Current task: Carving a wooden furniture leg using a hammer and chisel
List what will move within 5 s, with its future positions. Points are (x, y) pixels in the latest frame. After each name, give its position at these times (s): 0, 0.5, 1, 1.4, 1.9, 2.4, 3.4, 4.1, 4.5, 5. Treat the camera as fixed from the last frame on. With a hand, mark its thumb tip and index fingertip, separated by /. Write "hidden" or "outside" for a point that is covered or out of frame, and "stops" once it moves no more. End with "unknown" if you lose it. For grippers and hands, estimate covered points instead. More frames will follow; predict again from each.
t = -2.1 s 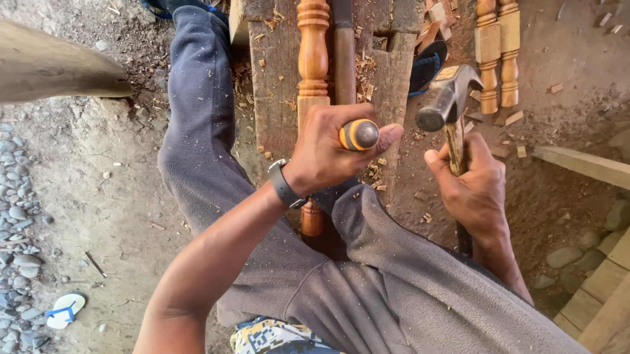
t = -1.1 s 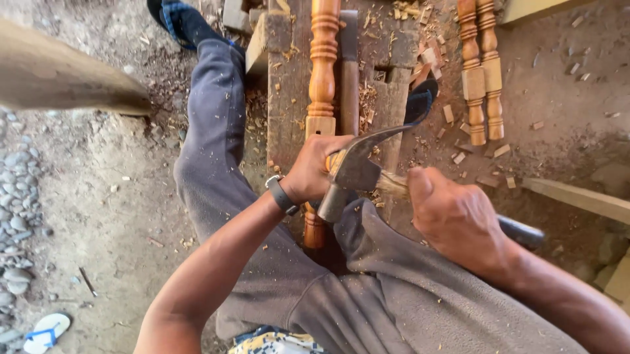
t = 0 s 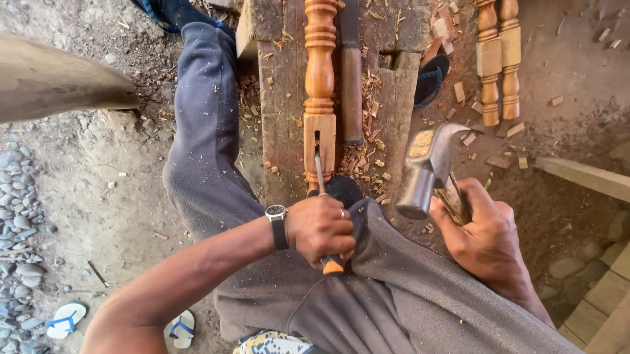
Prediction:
claw hammer: (445, 189) (448, 190) (459, 193) (462, 196) (458, 199) (403, 217) (503, 193) (516, 201) (498, 203) (522, 212)
chisel with orange and black handle: (324, 202) (319, 201) (270, 188) (256, 133) (278, 149) (326, 188) (260, 140) (369, 110) (369, 134) (369, 134)
large chisel with wooden handle: (350, 67) (350, 67) (350, 67) (350, 67) (350, 67) (350, 67) (350, 67) (350, 67) (344, 85) (284, 141)
left hand: (348, 249)/(341, 246) (348, 246)/(330, 242) (299, 212)/(309, 200) (312, 179)/(297, 172) (330, 173)/(311, 178) (353, 214)/(348, 191) (316, 108)/(301, 99) (379, 153)/(393, 129) (351, 129)/(351, 113) (323, 131)/(315, 76)
right hand: (434, 208)/(440, 202) (436, 208)/(445, 204) (447, 208)/(455, 202) (452, 217)/(458, 206) (448, 217)/(454, 206) (426, 204)/(428, 201) (454, 191)/(474, 192) (460, 192)/(478, 205) (458, 201)/(478, 192) (465, 205)/(478, 216)

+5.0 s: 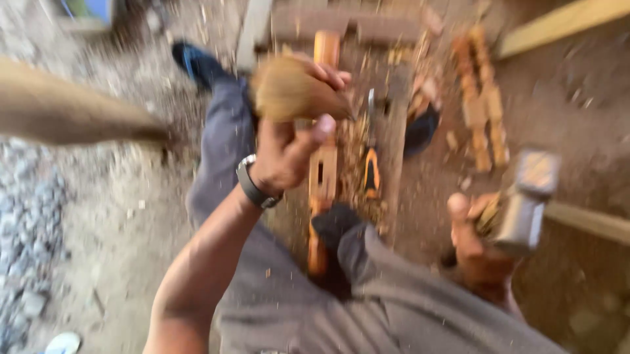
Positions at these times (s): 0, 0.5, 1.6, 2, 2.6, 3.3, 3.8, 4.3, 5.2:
claw hammer: (507, 211) (510, 221) (358, 233) (365, 243) (474, 210) (414, 240) (378, 219) (486, 221) (494, 237)
large chisel with wooden handle: (300, 93) (263, 180) (312, 202) (316, 211) (270, 205) (312, 203) (317, 189) (334, 160) (359, 184)
left hand: (329, 126)/(323, 84) (312, 175)/(303, 168) (338, 194)/(331, 192) (346, 202)/(334, 206) (316, 190)/(308, 187) (343, 189)/(331, 191) (342, 216)/(347, 184) (348, 199)/(350, 136) (375, 213)/(393, 177)
right hand: (457, 209)/(469, 217) (460, 209)/(480, 215) (393, 208)/(406, 213) (398, 210)/(413, 220) (446, 201)/(469, 215) (420, 213)/(428, 220) (408, 200)/(414, 216) (451, 209)/(456, 211) (448, 204)/(466, 218)

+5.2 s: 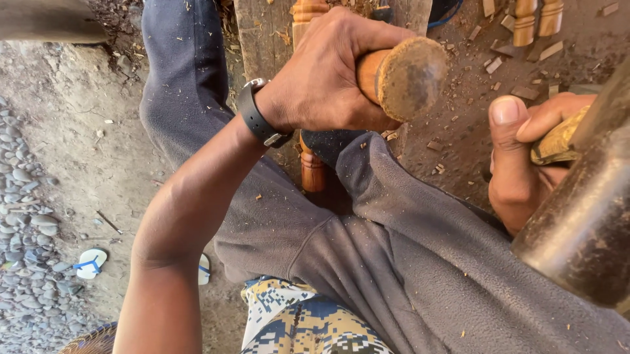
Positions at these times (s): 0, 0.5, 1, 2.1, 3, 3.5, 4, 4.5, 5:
claw hammer: (581, 148) (465, 132) (436, 126) (456, 99) outside outside outside outside (622, 136)
chisel with orange and black handle: (381, 14) (381, 14) (381, 14) (381, 14) (381, 14) (397, 14) hidden hidden hidden
large chisel with wooden handle: (379, 77) (359, 87) (341, 105) (354, 65) outside outside stops
left hand: (397, 122)/(431, 61) (378, 121)/(393, 90) (381, 141)/(386, 87) (369, 105)/(392, 61) (379, 29)/(405, 11) (378, 69)/(400, 56) outside outside/(297, 6) (366, 60)/(343, 67)
right hand: (509, 100)/(539, 119) (474, 95)/(488, 108) (470, 87)/(474, 114) (486, 85)/(487, 106) (565, 106)/(595, 128) (561, 106)/(595, 123) (591, 107)/(620, 138) (562, 110)/(595, 131) (545, 108)/(580, 122)

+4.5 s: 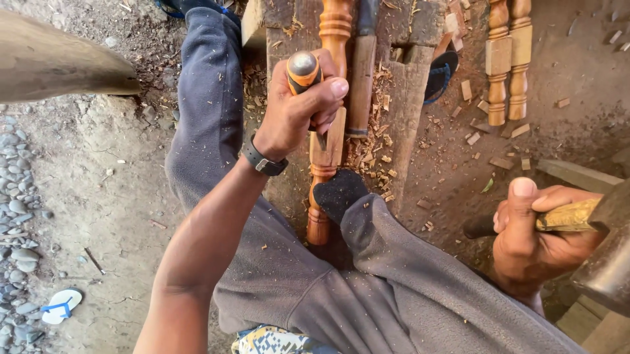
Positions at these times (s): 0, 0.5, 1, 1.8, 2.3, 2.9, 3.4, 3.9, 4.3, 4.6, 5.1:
claw hammer: (586, 216) (570, 211) (570, 211) (569, 217) (566, 210) (569, 215) (561, 213) (541, 214) (545, 199) (547, 197) (569, 199)
chisel with orange and black handle: (308, 87) (342, 116) (365, 122) (370, 134) (339, 195) (341, 208) (337, 200) (341, 206) (331, 194) (328, 185) (375, 60)
left hand: (344, 90)/(331, 94) (378, 135)/(360, 138) (379, 131)/(362, 140) (381, 132)/(358, 138) (360, 227)/(347, 223) (369, 249)/(348, 245) (356, 228)/(340, 221) (365, 245)/(347, 242) (352, 229)/(337, 224) (344, 227)/(328, 222) (385, 51)/outside
right hand: (526, 188)/(551, 206) (514, 184)/(539, 198) (514, 186)/(540, 201) (512, 188)/(538, 202) (510, 184)/(534, 198) (504, 191)/(529, 204) (504, 186)/(525, 202) (488, 192)/(503, 211) (491, 181)/(510, 198) (494, 180)/(512, 201) (499, 186)/(524, 198)

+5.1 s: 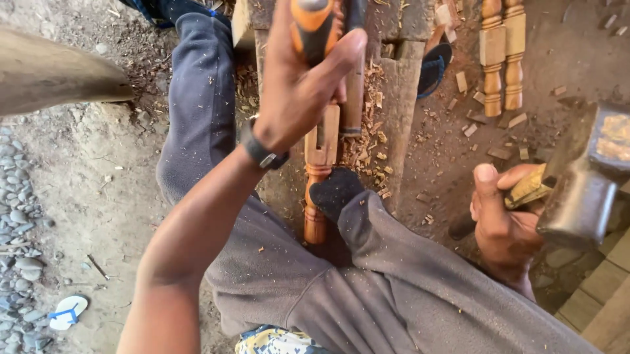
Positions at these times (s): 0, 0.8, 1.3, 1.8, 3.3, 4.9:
claw hammer: (551, 182) (479, 63) outside (386, 37) (488, 32) hidden
chisel with orange and black handle: (316, 54) (337, 53) (327, 56) (325, 69) (333, 49) (324, 54)
left hand: (359, 46)/outside (361, 42)/(340, 9) (352, 51)/(332, 17) (345, 71)/(341, 48) (368, 34)/(355, 47) (359, 58)/(344, 62)
right hand: (484, 173)/(508, 183) (452, 83)/(467, 72) (421, 27)/(434, 37) (438, 46)/(434, 47) (460, 21)/(474, 39) unknown

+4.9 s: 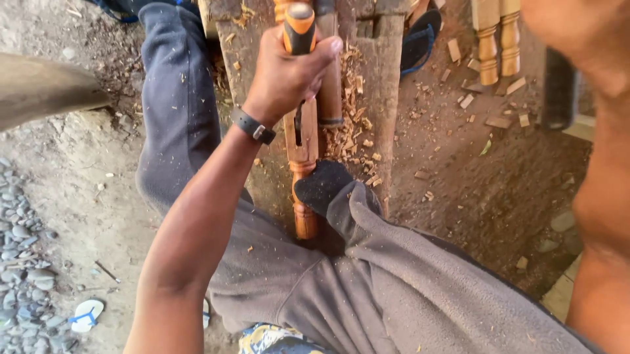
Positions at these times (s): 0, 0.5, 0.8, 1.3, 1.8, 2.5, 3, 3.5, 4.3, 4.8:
claw hammer: hidden hidden (382, 17) (389, 53) (395, 118) (398, 128) (478, 174) (406, 178) (411, 168) (411, 166)
chisel with orange and black handle: (298, 51) (301, 42) (297, 68) (313, 120) (283, 61) (236, 120) (316, 157) (311, 173) (319, 133) (309, 153)
left hand: (335, 53)/(321, 58) (342, 31)/(330, 41) (333, 46)/(325, 46) (341, 86)/(326, 83) (314, 16)/(301, 29) (267, 106)/(263, 117) (358, 160)/(335, 165) (342, 189)/(332, 175) (353, 132)/(335, 141) (344, 164)/(333, 165)

